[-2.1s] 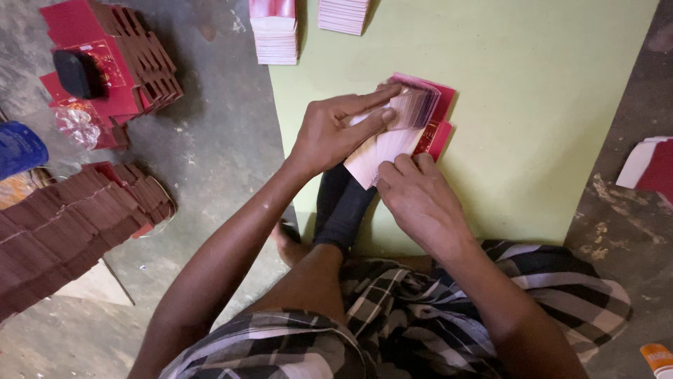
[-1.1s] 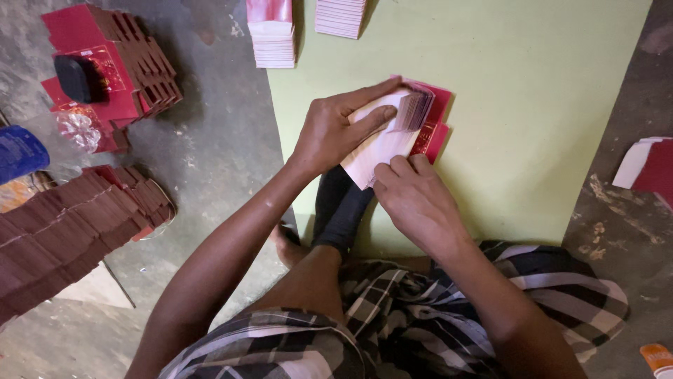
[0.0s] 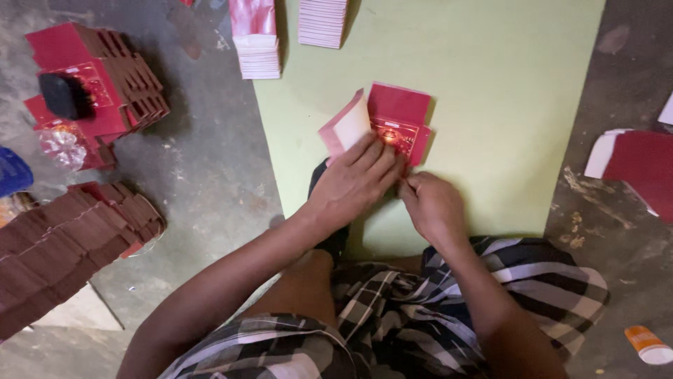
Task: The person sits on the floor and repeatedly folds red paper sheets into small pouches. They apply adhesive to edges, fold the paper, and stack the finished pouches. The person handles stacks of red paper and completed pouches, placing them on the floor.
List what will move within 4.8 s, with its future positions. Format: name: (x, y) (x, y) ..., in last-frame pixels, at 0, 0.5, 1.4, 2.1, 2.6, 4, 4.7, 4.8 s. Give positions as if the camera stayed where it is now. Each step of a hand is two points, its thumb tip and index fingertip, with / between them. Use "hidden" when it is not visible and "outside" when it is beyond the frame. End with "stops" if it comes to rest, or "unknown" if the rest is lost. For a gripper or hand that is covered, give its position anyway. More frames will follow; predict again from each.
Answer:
bundle of red printed pouch blanks: (363, 131) (371, 127) (373, 137) stops
left hand: (380, 183)/(398, 155) (389, 148)/(352, 64) (356, 136)/(353, 96) (358, 126)/(361, 101) (362, 130)/(365, 104) (378, 117)/(378, 84) (385, 119)/(384, 93) (385, 117)/(383, 89)
right hand: (402, 185)/(408, 192) (386, 195)/(376, 184) (386, 191)/(377, 183) (382, 193)/(376, 186) stops

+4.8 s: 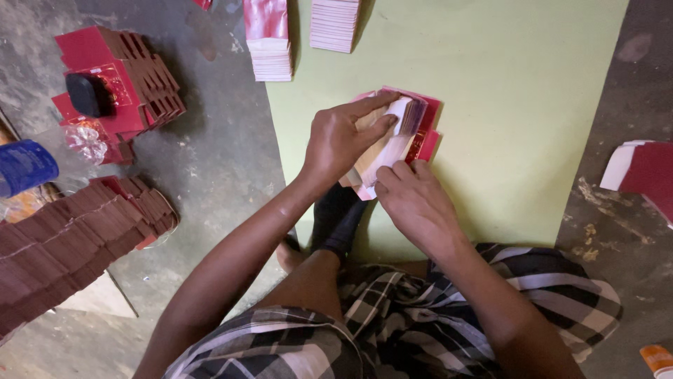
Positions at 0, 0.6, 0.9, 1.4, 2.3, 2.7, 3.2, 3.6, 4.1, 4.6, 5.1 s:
bundle of red printed pouch blanks: (383, 144) (407, 131) (388, 170) (366, 185) (312, 165) (216, 112) (103, 91) (105, 101) stops
bundle of red printed pouch blanks: (426, 139) (426, 139) (426, 139) (426, 139) (426, 139) (426, 139) (426, 139) (426, 139) (423, 144) (417, 146) (104, 245)
small black case: (88, 95) (88, 95) (88, 95) (88, 95) (88, 95) (110, 95) (110, 101) (131, 102) (97, 106) stops
left hand: (394, 120)/(393, 91) (391, 149)/(405, 120) (359, 162)/(365, 146) (335, 196)/(361, 168) (292, 160)/(304, 152) (155, 99)/(82, 72) (151, 108)/(89, 92) (166, 107)/(108, 91) (405, 183)/(408, 155) (387, 170)/(383, 134) (109, 250)/(93, 225)
right hand: (388, 198)/(386, 193) (421, 134)/(420, 119) (412, 171)/(423, 145) (393, 216)/(397, 178) (364, 164)/(362, 148) (278, 106)/(280, 91) (157, 80)/(163, 72) (276, 91)/(282, 41) (459, 152)/(500, 130) (445, 149)/(461, 122) (279, 204)/(278, 165)

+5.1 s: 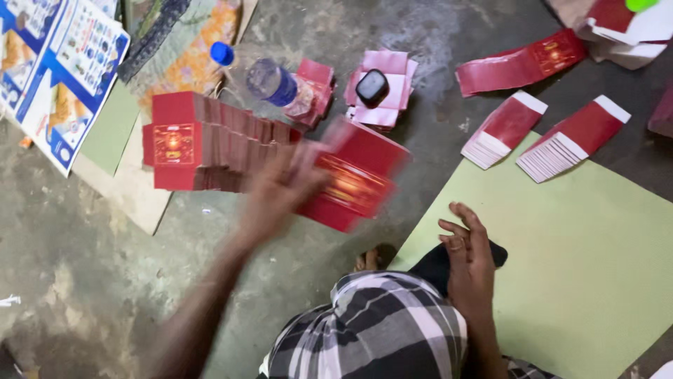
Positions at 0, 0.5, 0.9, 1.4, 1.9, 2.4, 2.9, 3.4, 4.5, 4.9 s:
bundle of red printed pouch blanks: (348, 179) (150, 133) hidden hidden hidden hidden hidden hidden hidden hidden
stack of red pouches with white flaps: (573, 138) (573, 138) (573, 138) (573, 138) (563, 163) (566, 171) (562, 195) (542, 259) (540, 266) (544, 272)
left hand: (320, 181)/(316, 157) (130, 133)/(123, 129) (313, 190)/(323, 171) (467, 267)/(483, 261) (457, 253)/(466, 247) (466, 253)/(473, 246) (509, 246)/(507, 211) (506, 266)/(513, 253) (526, 272)/(528, 274) (516, 271)/(516, 268)
right hand: (449, 236)/(457, 212) (452, 258)/(454, 249) (473, 281)/(477, 272) (589, 150)/(583, 141) (574, 173)/(561, 155) (568, 176)/(542, 162) (562, 218)/(576, 202) (542, 298)/(562, 297) (538, 278)/(539, 289) (536, 280)/(535, 281)

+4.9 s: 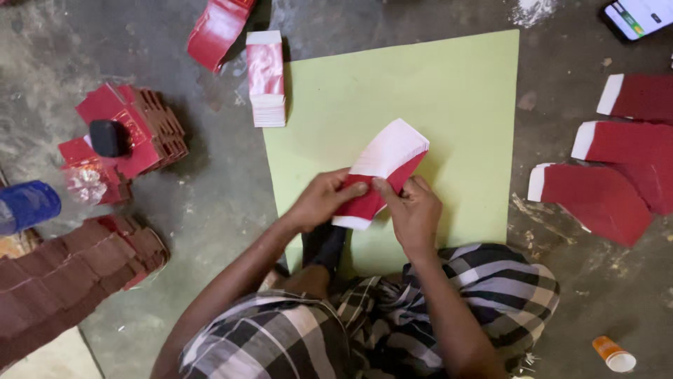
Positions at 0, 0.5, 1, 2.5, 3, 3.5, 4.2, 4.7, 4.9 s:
stack of red pouches with white flaps: (380, 175) (379, 185) (389, 179) (356, 186) (358, 181) stops
left hand: (359, 192)/(366, 185) (363, 191)/(371, 186) (363, 189)/(370, 180) (342, 210)/(353, 175) (346, 209)/(352, 174) stops
right hand: (382, 186)/(387, 184) (377, 190)/(381, 193) (378, 184)/(381, 179) (399, 158)/(391, 160) (388, 167)/(388, 161) (391, 164)/(386, 159) (385, 166)/(381, 157) (379, 169)/(384, 159) (382, 164)/(381, 156)

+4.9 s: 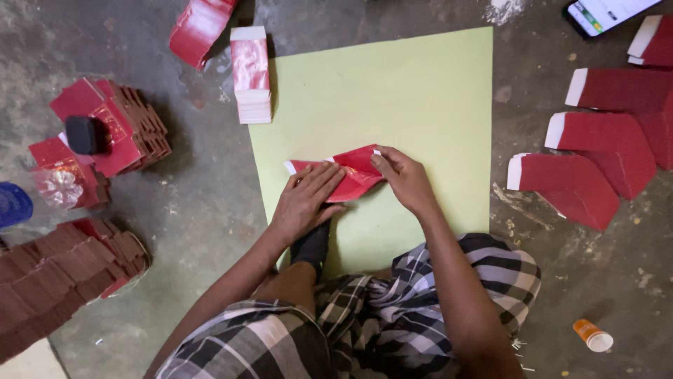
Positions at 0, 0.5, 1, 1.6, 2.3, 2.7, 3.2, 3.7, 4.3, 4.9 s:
stack of red pouches with white flaps: (346, 174) (344, 174) (344, 171) (345, 169) (342, 168) (341, 166) (340, 167) (340, 168) (338, 163) (337, 164)
right hand: (375, 157)/(373, 149) (372, 162)/(380, 154) (375, 160)/(383, 157) (369, 155)/(369, 143) (363, 158)/(368, 144) (359, 160)/(365, 145) (355, 157)/(360, 146) (353, 158)/(359, 143) (362, 156)/(367, 142) (350, 155)/(357, 139)

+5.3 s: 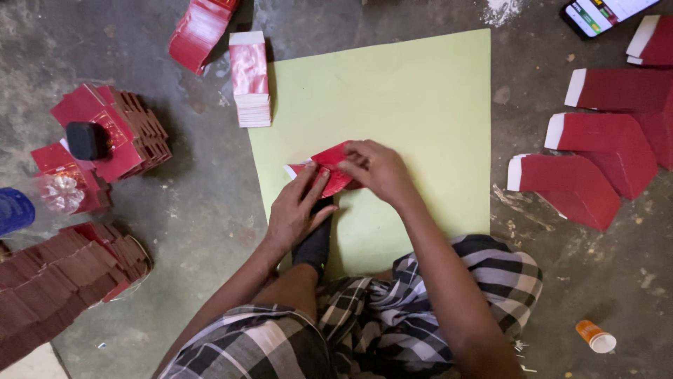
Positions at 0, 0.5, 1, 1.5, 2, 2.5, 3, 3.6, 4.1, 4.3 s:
left hand: (334, 209)/(325, 173) (333, 208)/(323, 172) (331, 206)/(322, 172) (330, 204)/(321, 170) (329, 205)/(317, 169) stops
right hand: (340, 164)/(346, 147) (338, 164)/(339, 146) (340, 165)/(346, 147) (341, 160)/(345, 143) (339, 160)/(344, 143) (341, 161)/(349, 144) (347, 161)/(353, 143) (331, 165)/(336, 150) (328, 167)/(335, 160) (331, 167)/(338, 153)

